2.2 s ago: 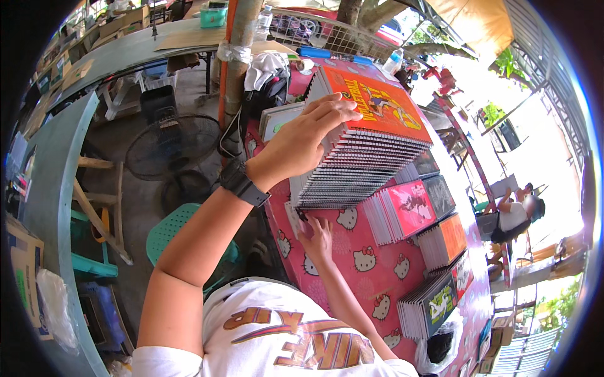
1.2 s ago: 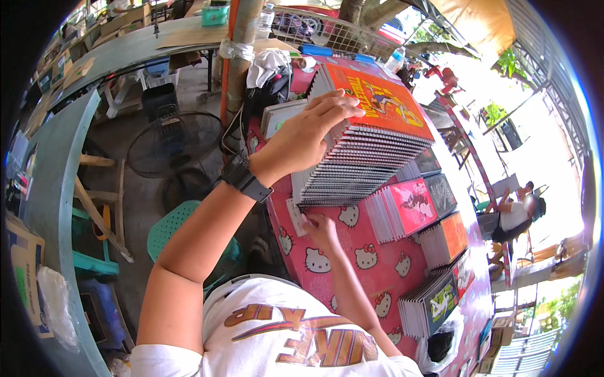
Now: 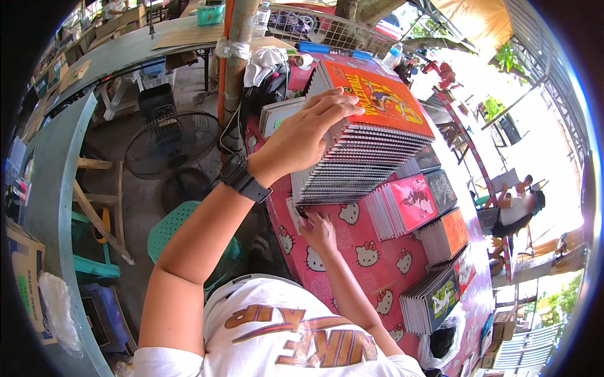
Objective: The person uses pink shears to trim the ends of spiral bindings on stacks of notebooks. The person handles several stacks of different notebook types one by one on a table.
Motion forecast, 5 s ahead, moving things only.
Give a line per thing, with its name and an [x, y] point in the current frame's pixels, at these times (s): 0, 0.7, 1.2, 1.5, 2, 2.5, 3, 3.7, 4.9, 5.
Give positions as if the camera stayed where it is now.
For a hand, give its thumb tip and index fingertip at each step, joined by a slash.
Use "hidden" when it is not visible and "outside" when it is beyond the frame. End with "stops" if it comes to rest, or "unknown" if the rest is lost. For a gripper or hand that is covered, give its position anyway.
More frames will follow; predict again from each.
tall stack of orange volleyball spiral notebooks: [361, 133] [361, 133] [360, 134] [350, 139] [355, 157] [333, 150] [319, 149] [311, 143] [356, 137] [356, 137]
pink-handled shears: [307, 221] [342, 248] [358, 260] [358, 260] [358, 260] [358, 260] [358, 260] [358, 260] [378, 231] [377, 219]
left hand: [314, 132]/[359, 109] [279, 156]/[289, 136] [292, 163]/[296, 159] [273, 179]/[280, 173] [279, 190]/[279, 172] [268, 174]/[278, 164] [273, 228]/[265, 213] [272, 230]/[268, 215] [331, 192]/[318, 146] [342, 179]/[331, 151]
right hand: [303, 225]/[309, 212] [334, 258]/[347, 243] [344, 211]/[338, 207] [352, 198]/[342, 197] [364, 198]/[351, 200] [346, 216]/[339, 211] [334, 173]/[323, 176] [324, 215]/[335, 201] [365, 248]/[367, 233] [360, 234]/[373, 213]

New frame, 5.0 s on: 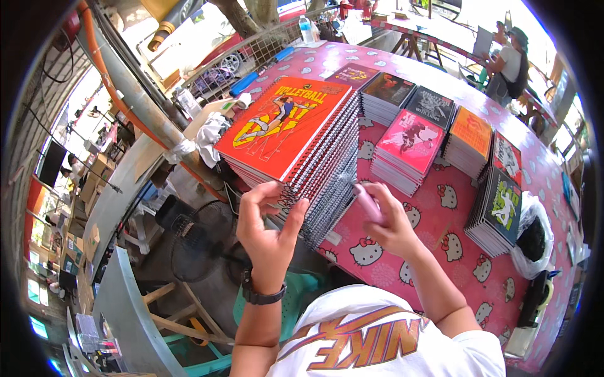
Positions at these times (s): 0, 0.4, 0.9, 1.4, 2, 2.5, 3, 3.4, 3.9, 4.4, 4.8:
pink-handled shears: [366, 201] [329, 193] [326, 195] [328, 198] [329, 199] [329, 202] [331, 202] [328, 207] stops
left hand: [302, 201]/[276, 188] [295, 196]/[281, 189] [292, 199]/[280, 191] [291, 202]/[278, 194] [281, 202]/[277, 196] [278, 200]/[283, 198] [272, 204]/[281, 202] [268, 198]/[279, 204] stops
right hand: [366, 220]/[364, 196] [340, 208]/[341, 179] [343, 210]/[343, 191] [340, 213]/[342, 191] [338, 218]/[338, 198] [341, 218]/[341, 196] [339, 218]/[346, 192] [340, 222]/[340, 203] [337, 224]/[339, 206] [335, 225]/[338, 209] [338, 224]/[340, 205]

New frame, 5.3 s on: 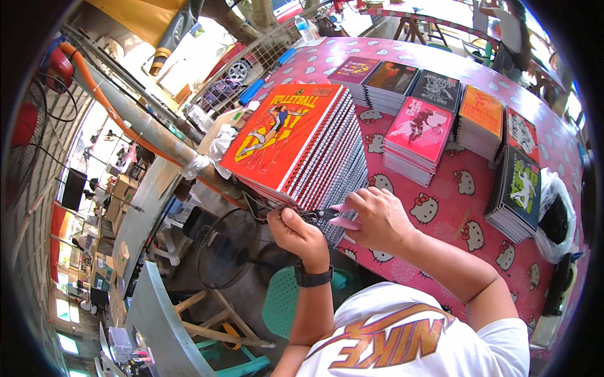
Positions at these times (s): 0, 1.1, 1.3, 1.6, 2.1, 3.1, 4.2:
pink-handled shears: [335, 216] [339, 216] [340, 217] [342, 221] [341, 222] [425, 227] [455, 226]
bunch of black spiral wire clippings: [300, 214] [298, 214] [299, 217] [301, 217] [300, 217] [300, 219] [527, 219]
left hand: [284, 209]/[291, 213] [280, 211]/[287, 208] [283, 217]/[291, 217] [283, 215]/[288, 212] [282, 215]/[288, 210] [275, 207]/[293, 208] [454, 249]/[456, 230]
right hand: [345, 225]/[350, 207] [353, 228]/[352, 206] [354, 230]/[354, 207] [350, 234]/[353, 220] [349, 234]/[352, 213] [426, 235]/[432, 222] [541, 207]/[532, 208]

